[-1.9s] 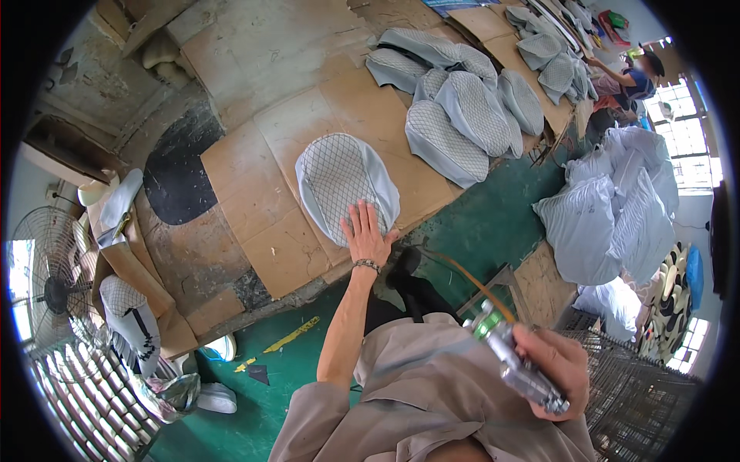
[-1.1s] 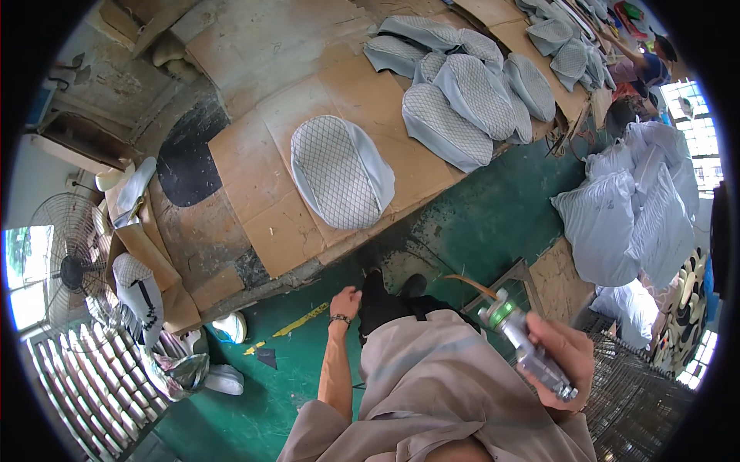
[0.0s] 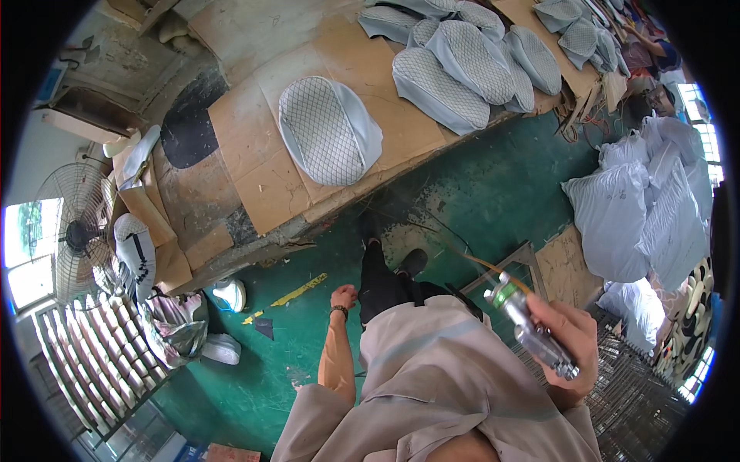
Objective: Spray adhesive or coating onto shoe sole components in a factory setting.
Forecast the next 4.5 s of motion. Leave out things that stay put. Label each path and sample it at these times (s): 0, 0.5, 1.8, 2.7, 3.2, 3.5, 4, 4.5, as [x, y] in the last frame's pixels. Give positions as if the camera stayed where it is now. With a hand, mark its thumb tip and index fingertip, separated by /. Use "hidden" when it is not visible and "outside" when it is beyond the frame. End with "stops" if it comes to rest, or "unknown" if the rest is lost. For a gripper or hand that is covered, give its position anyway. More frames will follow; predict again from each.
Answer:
metal spray gun with green collar: [530, 327] [527, 352] [528, 310] [528, 216] [540, 211] [532, 194] [542, 193] [537, 185]
gray quilted fabric cover: [328, 131] [328, 131] [330, 133] [326, 115] [299, 88] [284, 30] [432, 13] [500, 45]
gray quilted fabric cover: hidden hidden hidden hidden [318, 144] [335, 135] stops
left hand: [352, 285]/[352, 285] [349, 286]/[348, 286] [302, 166]/[301, 170] [296, 125]/[291, 128] [247, 74]/[247, 84] [234, 18]/[239, 29] outside [438, 91]/[423, 78]
right hand: [527, 347]/[527, 306] [528, 366]/[531, 317] [523, 324]/[535, 271] [532, 243]/[529, 177] [543, 244]/[543, 176] [533, 223]/[535, 160] [538, 223]/[549, 165] [533, 206]/[538, 155]

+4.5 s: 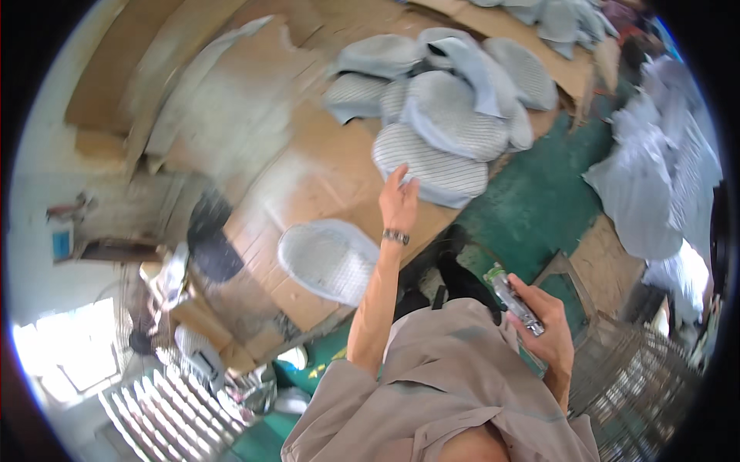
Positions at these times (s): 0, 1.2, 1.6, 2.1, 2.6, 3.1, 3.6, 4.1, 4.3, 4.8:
metal spray gun with green collar: [515, 303] [429, 328] [373, 375] [342, 423] [378, 436] [436, 427] [482, 423] [500, 429] [506, 426] [511, 432]
gray quilted fabric cover: [330, 261] [305, 237] [314, 242] [313, 242] [305, 249] [312, 253] stops
left hand: [413, 182]/[396, 166] [364, 245]/[337, 226] [371, 244]/[346, 226] [372, 242]/[348, 223] [383, 267]/[355, 246] [389, 317]/[385, 312] [387, 343]/[390, 343] [391, 334]/[393, 333] stops
right hand: [512, 319]/[514, 274] [435, 342]/[419, 303] [391, 406]/[359, 347] [346, 443]/[342, 392] [388, 446]/[367, 415] [442, 436]/[429, 411] [485, 427]/[477, 408] [503, 433]/[492, 416] [510, 430]/[504, 411] [516, 436]/[507, 419]

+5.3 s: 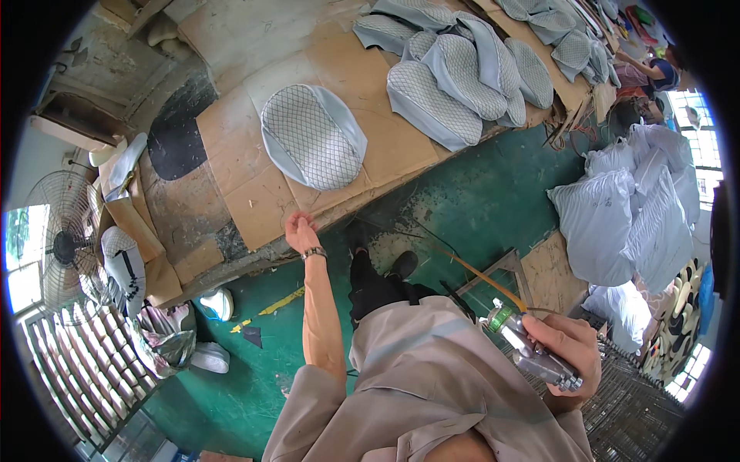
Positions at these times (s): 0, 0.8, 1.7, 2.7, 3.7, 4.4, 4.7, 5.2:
metal spray gun with green collar: [532, 345] [485, 325] [542, 253] [540, 229] [424, 233] [448, 322] [489, 321] [518, 336]
gray quilted fabric cover: [312, 136] [319, 136] [304, 111] [447, 56] stops
left hand: [302, 216]/[299, 210] [313, 182]/[315, 186] [269, 144]/[273, 147] [395, 140]/[391, 132] [369, 186]/[343, 152] [365, 209]/[357, 188] [346, 259]/[341, 254] [338, 308]/[338, 308]
right hand: [529, 365]/[530, 316] [479, 350]/[488, 285] [551, 292]/[543, 218] [540, 263]/[543, 195] [417, 272]/[419, 192] [457, 336]/[457, 270] [485, 343]/[488, 294] [515, 351]/[519, 311]

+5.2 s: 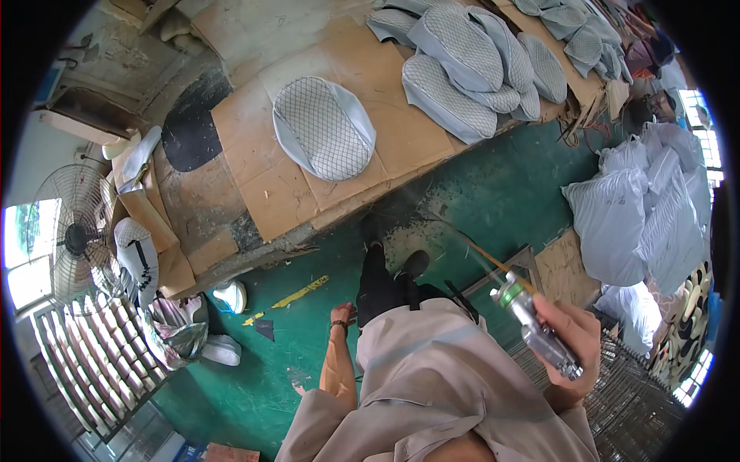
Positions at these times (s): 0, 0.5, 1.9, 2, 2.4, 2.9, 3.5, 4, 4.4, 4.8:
metal spray gun with green collar: [535, 327] [539, 349] [519, 296] [529, 283] [536, 242] [536, 219] [542, 210] [539, 217] [519, 200] [496, 204]
gray quilted fabric cover: [324, 128] [324, 128] [320, 133] [321, 126] [309, 111] [307, 54] outside [490, 28] stops
gray quilted fabric cover: hidden hidden hidden hidden hidden [365, 75] [480, 28] [480, 28] [323, 102] [319, 54]
left hand: [350, 301]/[351, 302] [351, 273]/[352, 271] [304, 175]/[306, 178] [301, 167]/[305, 171] [273, 87]/[278, 87] [254, 23]/[261, 25] outside [419, 52]/[408, 43] [286, 134]/[261, 155] [253, 101]/[274, 95]
right hand: [532, 343]/[537, 300] [543, 359]/[542, 318] [510, 325]/[522, 259] [523, 309]/[531, 245] [535, 263]/[539, 207] [536, 243]/[541, 186] [543, 236]/[554, 183] [538, 239]/[544, 190] [519, 215]/[516, 169] [505, 227]/[495, 172]

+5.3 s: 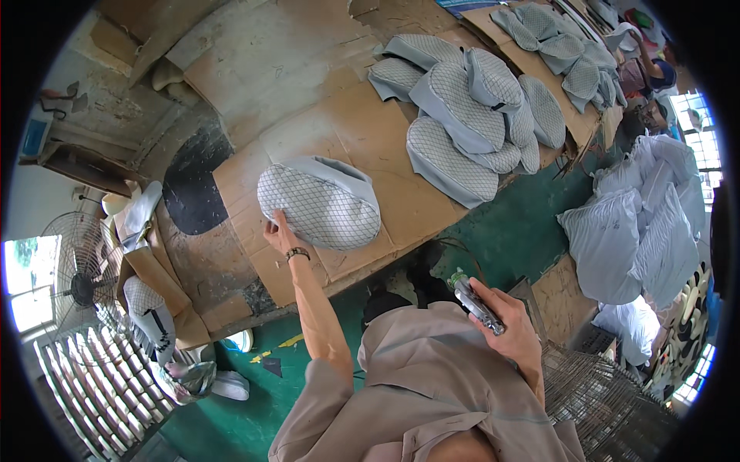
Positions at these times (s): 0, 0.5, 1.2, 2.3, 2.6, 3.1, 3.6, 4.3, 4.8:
metal spray gun with green collar: [476, 303] [413, 203] [408, 196] [408, 196] [408, 196] [419, 197] [458, 282] [352, 357] [329, 374]
gray quilted fabric cover: [319, 203] [315, 196] [291, 161] [323, 174] [320, 188] [322, 191] stops
left hand: [275, 208]/[271, 219] [271, 195]/[268, 186] [216, 217]/[233, 191] [326, 188]/[303, 166] [370, 222]/[355, 198] [374, 222]/[358, 197] [374, 219]/[359, 196] stops
right hand: [476, 318]/[475, 280] [420, 222]/[424, 185] [355, 237]/[350, 181] [363, 229]/[369, 214] [395, 228]/[406, 205] [420, 217]/[430, 199] [462, 311]/[472, 253] [370, 383]/[365, 322] [336, 411]/[355, 352]

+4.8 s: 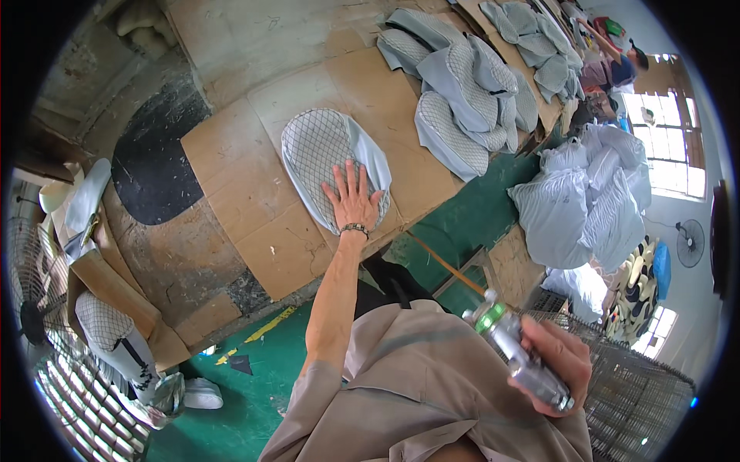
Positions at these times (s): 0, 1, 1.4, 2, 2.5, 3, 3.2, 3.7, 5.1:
metal spray gun with green collar: [517, 352] [543, 348] [549, 345] [556, 352] [560, 336] [564, 336] [559, 340] [565, 303] [573, 266]
gray quilted fabric cover: [335, 169] [339, 175] [339, 175] [339, 175] [339, 175] [335, 172] [337, 171] [337, 168] [492, 55]
left hand: [379, 191]/[361, 166] [390, 239]/[375, 219] [349, 291]/[344, 291] [336, 314]/[339, 320] [315, 252]/[315, 251] [311, 215]/[306, 219] [314, 215]/[310, 218] [314, 218]/[310, 220] [448, 46]/[450, 49]
right hand: [498, 391]/[514, 325] [530, 366]/[542, 323] [540, 355]/[549, 323] [552, 366]/[548, 332] [554, 348]/[558, 314] [550, 357]/[560, 310] [560, 366]/[548, 317] [559, 313]/[562, 275] [559, 286]/[569, 248]

